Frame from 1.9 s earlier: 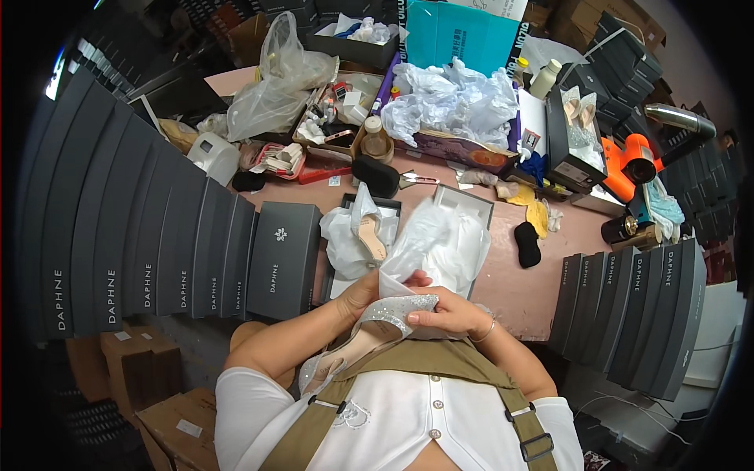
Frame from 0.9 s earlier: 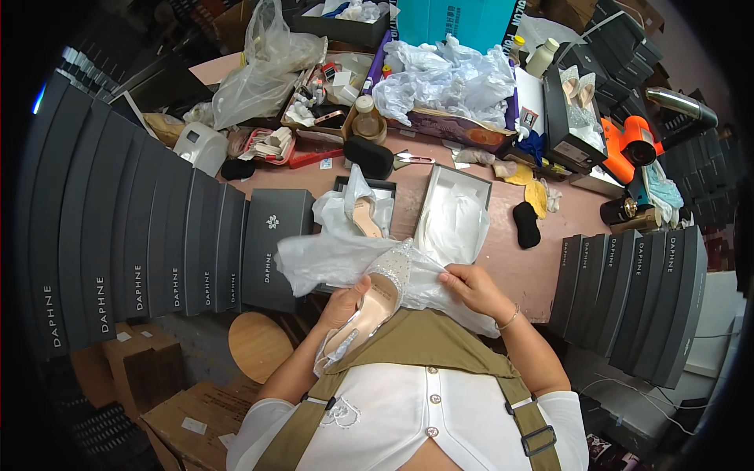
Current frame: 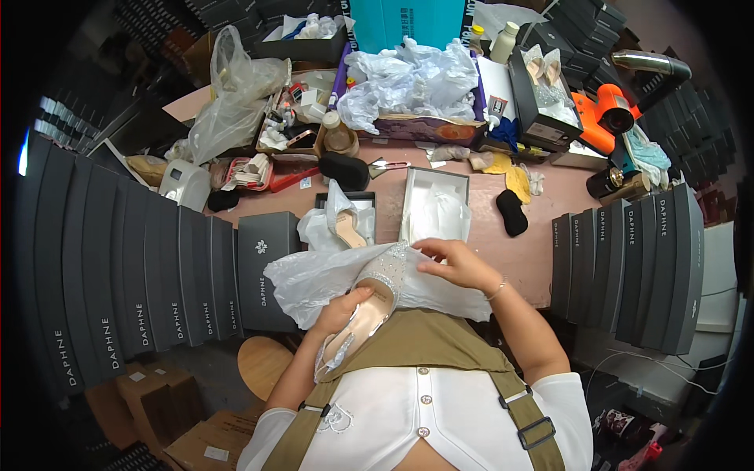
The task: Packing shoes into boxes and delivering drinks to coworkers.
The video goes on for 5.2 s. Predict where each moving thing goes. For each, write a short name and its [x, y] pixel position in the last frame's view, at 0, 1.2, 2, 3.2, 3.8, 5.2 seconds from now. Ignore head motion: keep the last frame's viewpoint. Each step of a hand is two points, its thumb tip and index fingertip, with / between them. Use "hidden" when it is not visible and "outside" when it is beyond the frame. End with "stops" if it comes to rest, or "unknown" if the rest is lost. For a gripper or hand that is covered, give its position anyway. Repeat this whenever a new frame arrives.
silver glitter high-heeled shoe: [365, 311] [359, 324] [374, 287] [386, 275] [390, 289] [407, 281]
white tissue paper sheet: [371, 277] [389, 286] [404, 281] [377, 224] [384, 246] [418, 222]
left hand: [367, 285]/[376, 292] [369, 295]/[376, 265] [377, 254]/[389, 220] [371, 244]/[358, 219] [380, 258]/[373, 218] [409, 245]/[403, 206]
right hand: [422, 265]/[419, 251] [402, 311]/[403, 307] [432, 276]/[439, 277] [374, 243]/[381, 240] [402, 276]/[391, 263] [425, 251]/[432, 213]

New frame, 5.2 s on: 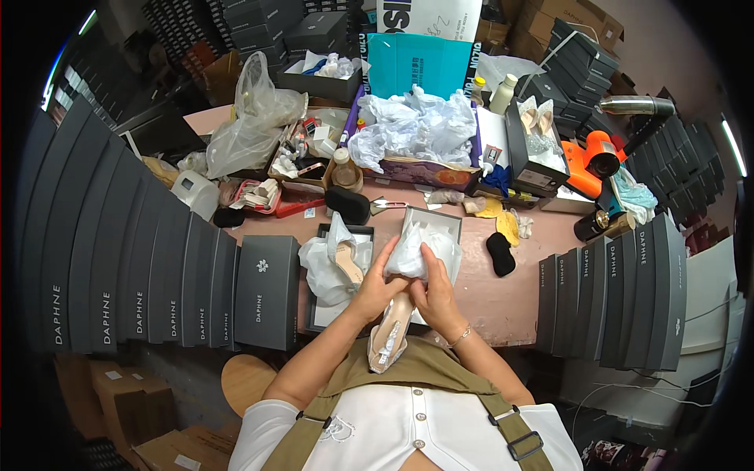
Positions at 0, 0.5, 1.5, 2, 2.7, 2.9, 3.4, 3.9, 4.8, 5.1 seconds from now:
silver glitter high-heeled shoe: [398, 306] [370, 309] [404, 302] [411, 325] [410, 332] [357, 368] [424, 319] [446, 278] [403, 277] [420, 262]
silver glitter high-heeled shoe: [345, 257] [345, 257] [345, 257] [345, 257] [345, 257] [345, 257] [345, 257] [353, 258] [361, 276] [354, 251]
white tissue paper sheet: [411, 252] [402, 271] [392, 248] [394, 276] [401, 289] [343, 311] [412, 273] [437, 242] [398, 323] [428, 238]
left hand: [402, 273]/[399, 238] [397, 287]/[406, 264] [391, 276]/[380, 241] [390, 300]/[370, 274] [261, 381]/[247, 352] [336, 374]/[336, 352] [403, 326]/[407, 315] [350, 278]/[360, 264] [363, 275]/[372, 274] [346, 277]/[359, 267]
right hand: [416, 279]/[425, 243] [429, 277]/[435, 242] [403, 267]/[402, 234] [411, 305]/[394, 279] [409, 323]/[399, 293] [350, 342]/[337, 315] [433, 349]/[422, 331] [451, 304]/[450, 284] [410, 270]/[405, 270] [428, 279]/[430, 260]

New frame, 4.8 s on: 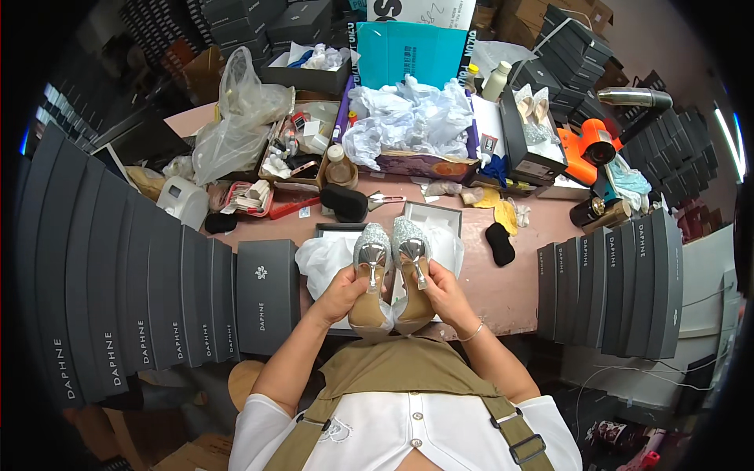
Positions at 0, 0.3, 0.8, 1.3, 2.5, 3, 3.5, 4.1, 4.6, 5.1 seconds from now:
silver glitter high-heeled shoe: [412, 277] [427, 260] [438, 269] stops
silver glitter high-heeled shoe: [371, 279] [360, 251] [353, 272] stops
white tissue paper sheet: [409, 323] [434, 234] [437, 241] stops
patterned cup with black lid: hidden hidden [622, 446] [619, 441] outside outside outside outside outside outside
red wrapped straw: hidden hidden hidden hidden hidden [421, 462] [415, 443] [440, 415] outside [466, 379]
left hand: [374, 278]/[382, 276] [353, 278]/[366, 268] [352, 262]/[358, 250] [534, 416]/[546, 410] outside/[284, 469] outside/[340, 468] outside/[339, 467] outside outside [414, 469]/[375, 452]
right hand: [421, 272]/[415, 271] [436, 277]/[438, 258] [562, 392]/[576, 396] [610, 431]/[623, 444] [607, 417]/[615, 407] [419, 452]/[413, 450] [391, 434]/[387, 433] [416, 408]/[408, 407] outside [481, 339]/[462, 340]

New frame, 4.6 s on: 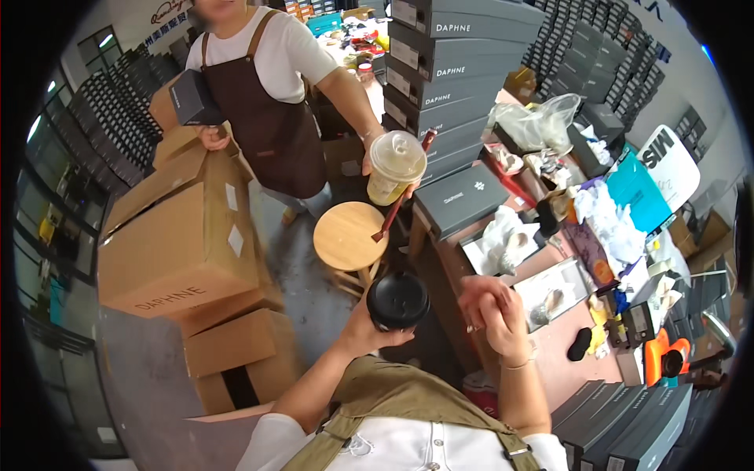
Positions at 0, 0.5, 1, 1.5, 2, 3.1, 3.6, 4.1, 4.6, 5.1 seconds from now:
patterned cup with black lid: [397, 305] [450, 318] [445, 321] [406, 320] [427, 321] [385, 305] [438, 318] [556, 318] [550, 253] [533, 254]
red wrapped straw: [477, 330] [532, 341] [489, 351] [463, 349] [495, 328] [391, 291] [430, 324] [585, 347] [566, 268] [503, 259]
left hand: [408, 336]/[398, 288] [437, 355]/[439, 309] [418, 358]/[428, 330] [399, 365]/[412, 315] [415, 361]/[417, 316] [353, 338]/[396, 309] [390, 348]/[434, 316] [499, 358]/[526, 312] [523, 311]/[539, 268] [497, 316]/[495, 263]
right hand: [483, 304]/[468, 294] [573, 314]/[564, 305] [511, 324]/[497, 326] [458, 351]/[442, 358] [491, 330]/[472, 336] [397, 334]/[398, 344] [432, 360]/[437, 355] [560, 357]/[560, 354] [557, 293]/[565, 280] [493, 305]/[518, 265]

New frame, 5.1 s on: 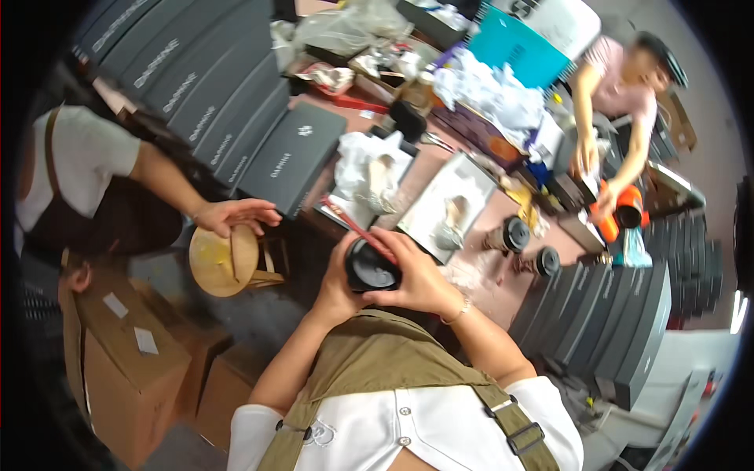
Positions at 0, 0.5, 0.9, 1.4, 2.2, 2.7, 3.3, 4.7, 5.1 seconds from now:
patterned cup with black lid: [372, 266] [291, 285] [235, 258] [177, 228] [77, 144] hidden hidden hidden hidden
red wrapped straw: [362, 232] [275, 235] [233, 221] [186, 187] hidden hidden hidden hidden hidden
patterned cup with black lid: [507, 237] [507, 237] [507, 237] [507, 237] [507, 237] [507, 237] [507, 237] [496, 301] outside
patterned cup with black lid: [538, 263] [538, 263] [538, 263] [538, 263] [538, 263] [538, 263] [538, 263] [456, 378] outside
red wrapped straw: [503, 267] [503, 267] [503, 267] [503, 267] [503, 267] [519, 245] [569, 294] [508, 402] outside
red wrapped straw: hidden hidden hidden hidden [536, 236] [536, 236] [536, 236] [536, 294] outside
left hand: [390, 295]/[357, 235] [331, 290]/[301, 251] [264, 275]/[255, 249] [195, 239]/[183, 216] [283, 276]/[288, 274] [479, 257]/[480, 229] [521, 226]/[529, 232] [484, 304]/[524, 290] outside
right hand: [375, 296]/[385, 228] [307, 287]/[304, 229] [259, 243]/[263, 248] [207, 222]/[217, 216] [426, 278]/[422, 279] [483, 259]/[488, 260] [521, 308]/[517, 309] [437, 368]/[474, 385] [328, 465]/outside

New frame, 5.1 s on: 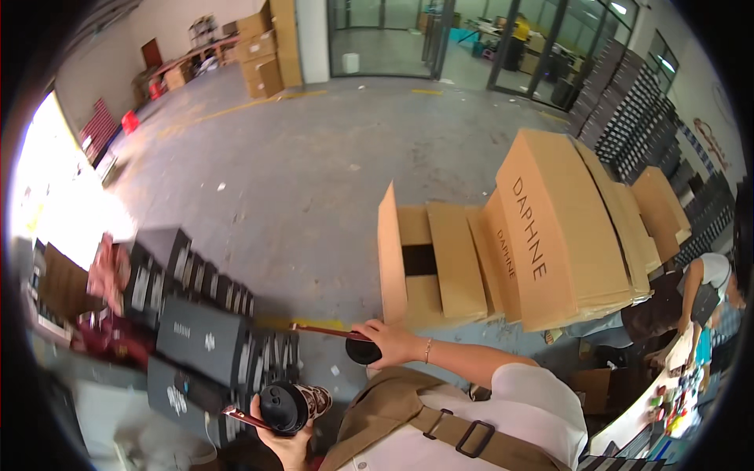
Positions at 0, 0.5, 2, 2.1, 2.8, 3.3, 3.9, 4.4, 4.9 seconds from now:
patterned cup with black lid: [295, 406] [281, 207] [435, 44] [437, 43] [466, 35] [467, 34] [468, 26] stops
patterned cup with black lid: [364, 349] [392, 178] [468, 58] [470, 56] [489, 53] [481, 42] [482, 35] [485, 33] [491, 35]
red wrapped straw: [330, 332] [393, 133] [478, 42] [479, 41] [492, 42] [482, 32] [482, 26] [485, 25] [491, 28]
red wrapped straw: [250, 419] [253, 185] [429, 34] [432, 34] [462, 29] [462, 29] [464, 23] stops
left hand: [312, 422]/[256, 397] [289, 219]/[268, 194] [435, 45]/[433, 42] [438, 44]/[435, 41] [466, 32]/[466, 33] [469, 31]/[465, 32] [470, 23]/[465, 24] stops
right hand: [372, 366]/[354, 328] [393, 186]/[407, 164] [472, 57]/[479, 57] [474, 56]/[480, 55] [490, 53]/[496, 52] [482, 42]/[486, 41] [483, 34]/[485, 34] [485, 32]/[488, 32] [491, 34]/[494, 35]

